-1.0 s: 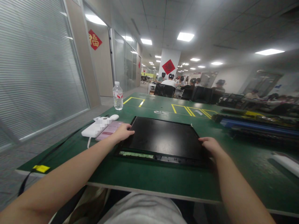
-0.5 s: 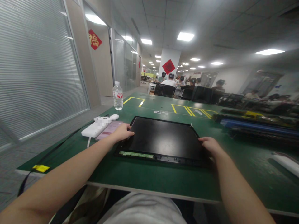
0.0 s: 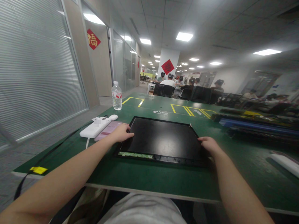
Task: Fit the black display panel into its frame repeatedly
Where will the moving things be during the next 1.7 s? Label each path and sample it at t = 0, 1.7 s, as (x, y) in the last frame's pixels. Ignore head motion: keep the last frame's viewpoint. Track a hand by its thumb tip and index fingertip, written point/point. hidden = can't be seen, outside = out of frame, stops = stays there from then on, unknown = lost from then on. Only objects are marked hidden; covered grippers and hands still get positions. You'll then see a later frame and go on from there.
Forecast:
left hand: (134, 135)/(130, 136) (138, 153)/(146, 139)

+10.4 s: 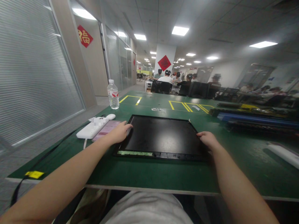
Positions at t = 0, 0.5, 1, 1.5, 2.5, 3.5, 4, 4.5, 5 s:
black display panel: (162, 134) (162, 133) (161, 130) (161, 130) (162, 129) (162, 121) (174, 120) (213, 122) (212, 124)
left hand: (125, 132)/(133, 128) (126, 131)/(134, 125) (128, 125)/(129, 118) (132, 123)/(130, 118) (133, 128)/(132, 121) (129, 119)/(128, 110) (130, 114)/(136, 116) (136, 137)/(139, 129) (136, 138)/(138, 129)
right hand: (201, 140)/(195, 136) (201, 140)/(195, 136) (200, 140)/(195, 136) (200, 140)/(195, 136) (200, 140)/(195, 136) (197, 127)/(195, 127) (213, 122)/(209, 121) (225, 128)/(229, 128) (221, 131)/(226, 130)

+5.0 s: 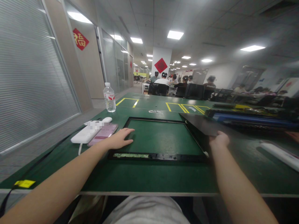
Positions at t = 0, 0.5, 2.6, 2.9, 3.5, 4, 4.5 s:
black display panel: (208, 125) (205, 126) (166, 122) (162, 124) (155, 121) (155, 124) (156, 127)
right hand: (216, 132)/(221, 131) (212, 135)/(215, 132) (205, 125)/(203, 122) (196, 127)/(195, 126) (196, 129)/(195, 126) stops

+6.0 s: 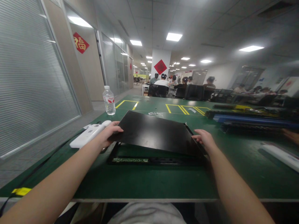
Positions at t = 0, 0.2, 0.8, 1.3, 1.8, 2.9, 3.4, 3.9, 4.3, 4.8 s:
left hand: (124, 132)/(122, 123) (124, 132)/(123, 123) (126, 133)/(124, 124) (127, 134)/(126, 128) (128, 134)/(127, 127) (129, 136)/(127, 131) (130, 136)/(126, 131) (129, 136)/(126, 132) (129, 136)/(126, 133) (129, 135)/(128, 132)

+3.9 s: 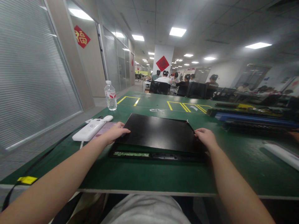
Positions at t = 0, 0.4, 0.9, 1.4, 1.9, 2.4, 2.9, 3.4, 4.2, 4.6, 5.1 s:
right hand: (196, 133)/(194, 133) (196, 134)/(194, 133) (196, 134)/(193, 133) (196, 133)/(194, 133) (197, 134)/(194, 133) (197, 134)/(194, 133) (197, 134)/(194, 133) (196, 134)/(193, 133) (198, 133)/(195, 132) (196, 137)/(193, 136) (197, 140)/(193, 136)

